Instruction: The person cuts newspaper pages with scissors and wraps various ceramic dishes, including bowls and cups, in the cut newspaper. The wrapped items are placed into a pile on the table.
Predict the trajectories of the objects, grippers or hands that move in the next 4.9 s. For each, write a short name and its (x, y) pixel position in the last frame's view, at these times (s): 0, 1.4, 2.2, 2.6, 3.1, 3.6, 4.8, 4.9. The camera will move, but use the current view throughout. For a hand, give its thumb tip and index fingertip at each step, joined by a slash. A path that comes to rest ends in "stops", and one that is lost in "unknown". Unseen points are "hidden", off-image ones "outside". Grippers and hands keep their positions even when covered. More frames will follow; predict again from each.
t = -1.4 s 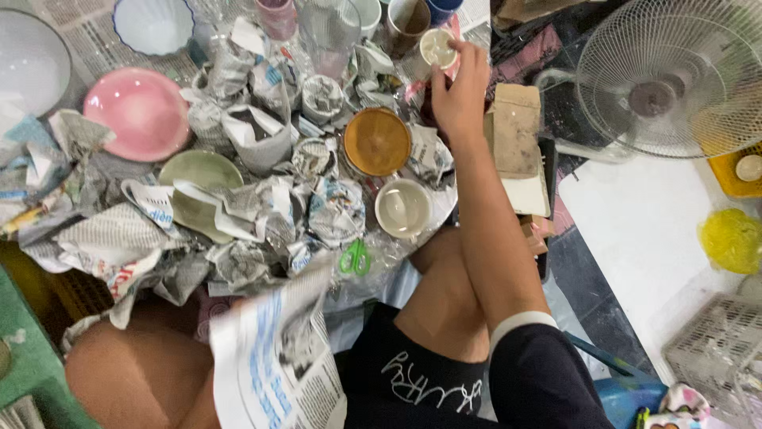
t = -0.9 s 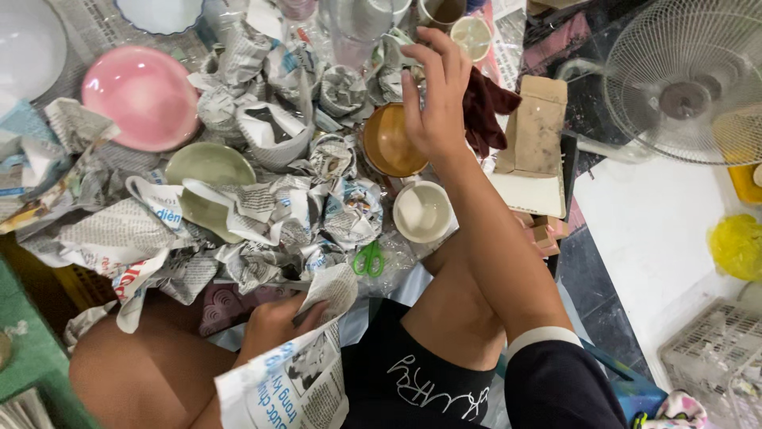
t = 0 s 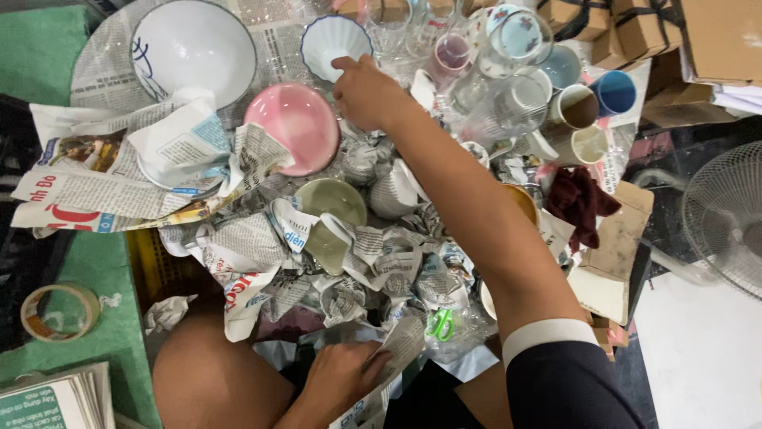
white scalloped bowl with blue rim: (335, 48) outside outside outside outside outside hidden hidden
small cut newspaper piece: (383, 375) outside outside outside outside outside outside outside
left hand: (389, 358)/(379, 355) (267, 418)/(240, 421) outside outside outside outside outside outside
right hand: (344, 105)/(341, 101) outside outside outside outside (310, 373)/(308, 357) outside outside

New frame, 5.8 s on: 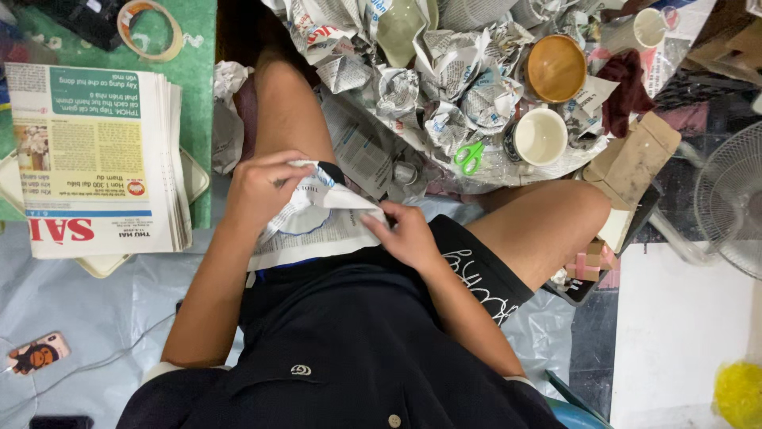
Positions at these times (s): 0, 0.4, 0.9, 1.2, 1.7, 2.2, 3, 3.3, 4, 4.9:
small cut newspaper piece: (313, 217) (301, 220) (295, 220) (303, 221) (291, 216) (287, 213) (297, 200) (298, 193) (298, 182) (316, 202)
left hand: (306, 173)/(310, 166) (307, 186)/(319, 180) (323, 193)/(323, 180) (321, 189)/(326, 177) (258, 194)/(254, 171) (281, 226)/(286, 234) (313, 242)/(313, 229) (313, 225)/(311, 222) (297, 209)/(302, 196) (295, 195)/(296, 168)
right hand: (365, 221)/(371, 221) (323, 226)/(322, 209) (319, 232)/(322, 205) (328, 202)/(337, 186) (323, 193)/(311, 166) (317, 191)/(306, 164) (322, 184)/(315, 156) (324, 181)/(309, 158) (309, 160)/(311, 154) (332, 180)/(326, 163)

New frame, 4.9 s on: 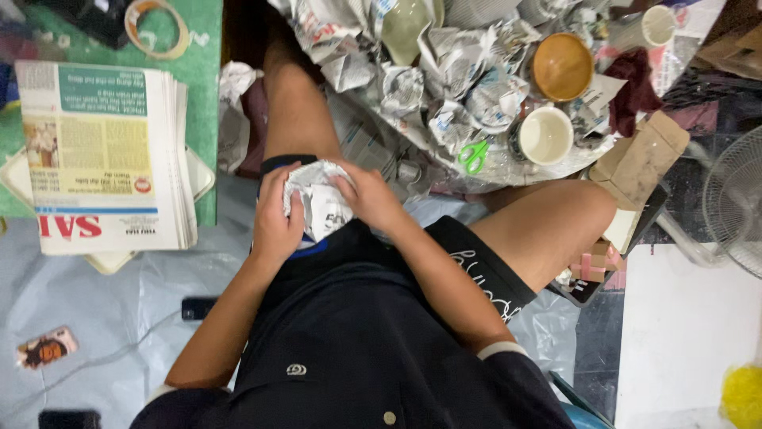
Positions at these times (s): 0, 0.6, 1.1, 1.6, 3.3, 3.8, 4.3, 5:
small cut newspaper piece: (317, 199) (465, 47) outside hidden hidden hidden hidden hidden
left hand: (296, 193)/(296, 165) (442, 11)/outside outside unknown
right hand: (332, 177)/(327, 159) (521, 124)/(532, 73) (497, 111)/(496, 82) (469, 114)/(472, 82) (454, 122)/(454, 95) (453, 126)/(454, 98) (405, 148)/(400, 135) (377, 190)/(377, 179)

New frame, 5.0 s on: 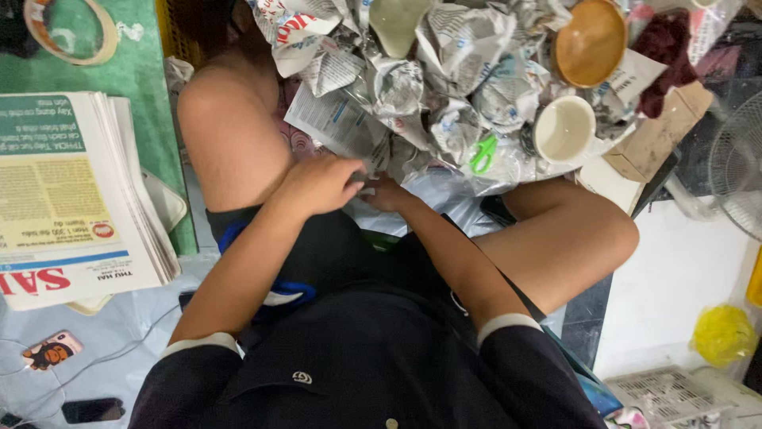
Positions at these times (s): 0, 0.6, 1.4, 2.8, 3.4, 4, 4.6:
large newspaper sheet: (337, 125) (342, 118) outside (262, 328) (302, 411) (235, 257) (267, 279)
left hand: (361, 183)/(362, 170) (358, 162)/(357, 147) (314, 256)/(251, 187) (113, 98)/(17, 55) (291, 332)/(310, 289) outside (285, 269)/(268, 231)
right hand: (359, 199)/(359, 185) (373, 174)/(373, 158) (386, 305)/(410, 277) (362, 233)/(357, 219) (346, 266)/(347, 225) (487, 160)/(487, 135) (454, 111)/(462, 94)

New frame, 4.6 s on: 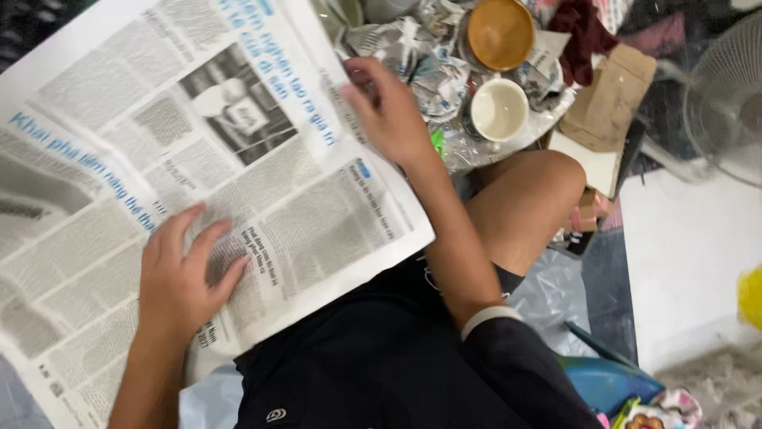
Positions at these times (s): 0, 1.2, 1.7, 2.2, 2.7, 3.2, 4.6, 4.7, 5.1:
large newspaper sheet: (167, 191) (139, 172) (125, 188) (146, 214) (133, 243) (148, 253) stops
green-handled scissors: (437, 141) (441, 146) (441, 175) (333, 273) (347, 289) (339, 289) (335, 292) (333, 290) (323, 286)
left hand: (241, 258)/(218, 224) (252, 206)/(229, 170) (245, 202)/(226, 179) (234, 196)/(260, 168) (228, 204)/(233, 182) (225, 206)/(220, 182) (222, 206)/(213, 182) stops
right hand: (354, 82)/(360, 68) (432, 154)/(443, 149) (433, 200)/(440, 196) (346, 304)/(341, 281) (350, 307)/(354, 302) (337, 313)/(345, 311) (331, 314)/(342, 315) (328, 311)/(339, 312) (316, 308)/(330, 311)

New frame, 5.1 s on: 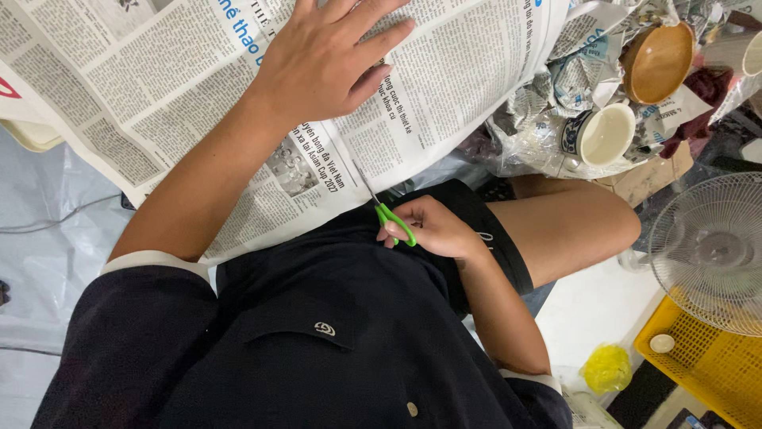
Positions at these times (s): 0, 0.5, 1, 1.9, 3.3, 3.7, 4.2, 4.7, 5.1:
large newspaper sheet: (268, 62) (265, 68) (263, 72) (254, 67) (286, 83) (279, 83) (281, 89) (287, 87) (298, 91)
green-handled scissors: (381, 209) (381, 206) (377, 204) (387, 185) (397, 182) (396, 172) (395, 162) (392, 150) (393, 137)
left hand: (377, 65)/(397, 28) (378, 66)/(394, 30) (372, 63)/(395, 32) (346, 198)/(356, 186) (361, 232)/(374, 220) (361, 233)/(374, 223) (363, 243)/(376, 232) (366, 247)/(380, 237) (366, 245)/(382, 239)
right hand: (386, 230)/(383, 238) (384, 227)/(387, 235) (373, 218)/(375, 230) (386, 202)/(393, 212) (392, 192)/(393, 194) (393, 188)/(397, 193) (393, 178)/(391, 176) (389, 166)/(394, 170) (390, 156)/(400, 164)

